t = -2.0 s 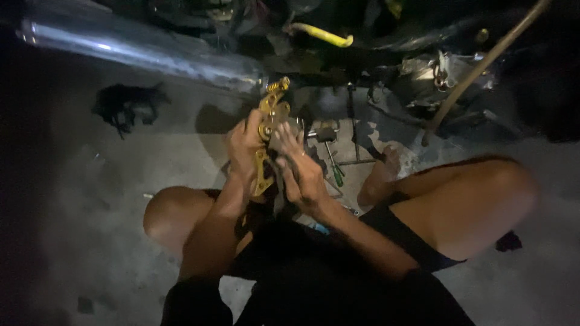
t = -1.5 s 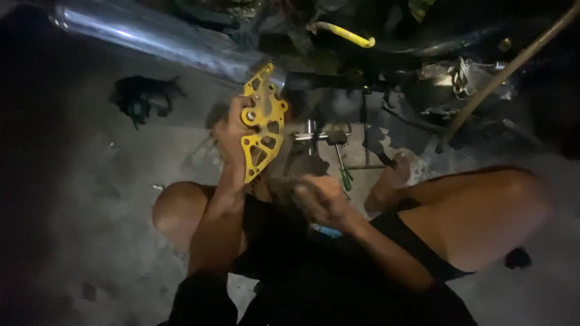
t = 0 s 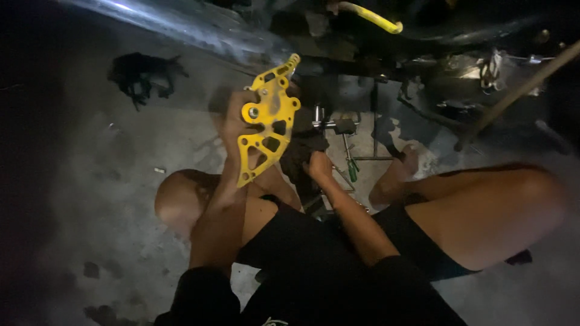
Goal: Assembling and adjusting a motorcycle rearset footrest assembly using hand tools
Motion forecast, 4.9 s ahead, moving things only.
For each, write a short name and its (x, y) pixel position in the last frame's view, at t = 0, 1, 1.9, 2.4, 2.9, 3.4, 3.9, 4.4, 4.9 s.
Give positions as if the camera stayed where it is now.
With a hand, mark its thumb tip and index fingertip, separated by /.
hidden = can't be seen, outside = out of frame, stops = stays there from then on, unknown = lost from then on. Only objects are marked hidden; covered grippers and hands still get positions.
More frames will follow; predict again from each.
gold rearset footrest assembly: (269, 120) (249, 123) (264, 130) (245, 120) (248, 112) (310, 129) (335, 117) (337, 130) (320, 115)
dark cleaning rag: (299, 158) (288, 126) (299, 115) (286, 126) (283, 138) (258, 138) stops
left hand: (263, 127)/(257, 104) (252, 104)/(248, 103) (276, 148)/(267, 117) (260, 112)/(243, 100) (228, 122)/(228, 125) (333, 138)/(324, 127) (335, 134)/(331, 142) (351, 132)/(337, 151) (303, 100)/(328, 106)
right hand: (304, 161)/(312, 157) (263, 174)/(260, 121) (274, 157)/(280, 109) (266, 185)/(265, 152) (281, 165)/(280, 156) (364, 146)/(365, 111) (376, 136)/(372, 126) (368, 138)/(375, 120) (388, 123)/(379, 122)

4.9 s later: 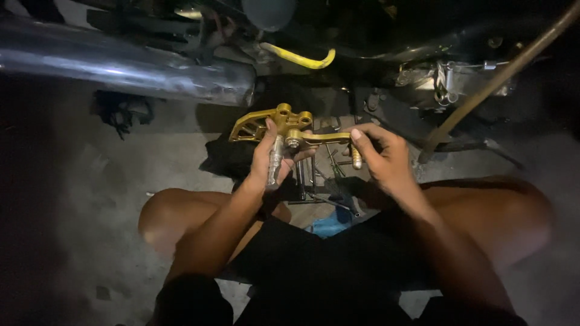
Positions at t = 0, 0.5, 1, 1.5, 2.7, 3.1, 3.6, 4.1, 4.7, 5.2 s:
gold rearset footrest assembly: (285, 131) (290, 134) (291, 128) (284, 124) (306, 136) (299, 132) (301, 131) (329, 126) (320, 144) (308, 153)
brake master cylinder with yellow hose: (205, 43) (205, 43) (205, 43) (205, 43) (205, 43) (205, 43) (205, 43) (230, 54) (259, 67) (249, 59)
left hand: (268, 117)/(295, 120) (285, 124)/(282, 151) (276, 125)/(284, 131) (269, 136)/(277, 119) (292, 149)/(299, 137) (282, 124)/(287, 142) (291, 124)/(290, 150) (268, 75)/(264, 72) (273, 68)/(271, 58) (263, 71)/(260, 61)
right hand: (350, 134)/(342, 134) (347, 138)/(347, 123) (375, 105)/(346, 117) (380, 128)/(340, 131) (333, 148)/(345, 118) (332, 145)/(344, 132) (338, 145)/(339, 118) (340, 134)/(341, 128) (344, 147)/(345, 138) (335, 154)/(334, 147)

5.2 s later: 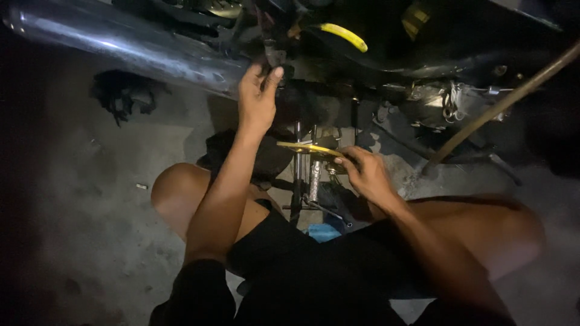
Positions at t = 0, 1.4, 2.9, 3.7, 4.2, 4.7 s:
gold rearset footrest assembly: (314, 158) (305, 109) (315, 85) (320, 87) (317, 92) (317, 94)
brake master cylinder with yellow hose: (273, 60) hidden hidden hidden (291, 71) (293, 73)
left hand: (280, 73)/(278, 64) (297, 106)/(297, 108) (305, 81)/(292, 87) (287, 87)/(295, 82) (290, 81)/(294, 92) (293, 82)/(292, 99)
right hand: (341, 161)/(340, 154) (335, 127)/(340, 117) (343, 98)/(342, 87) (348, 105)/(351, 91) (343, 107)/(345, 96) (342, 110)/(345, 98)

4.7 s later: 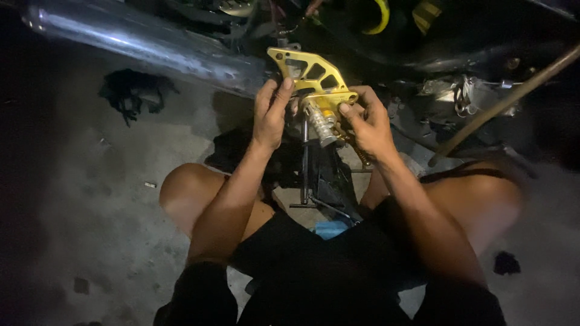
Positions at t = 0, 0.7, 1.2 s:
left hand: (292, 77)/(292, 95) (306, 81)/(299, 91) (310, 85)/(299, 86)

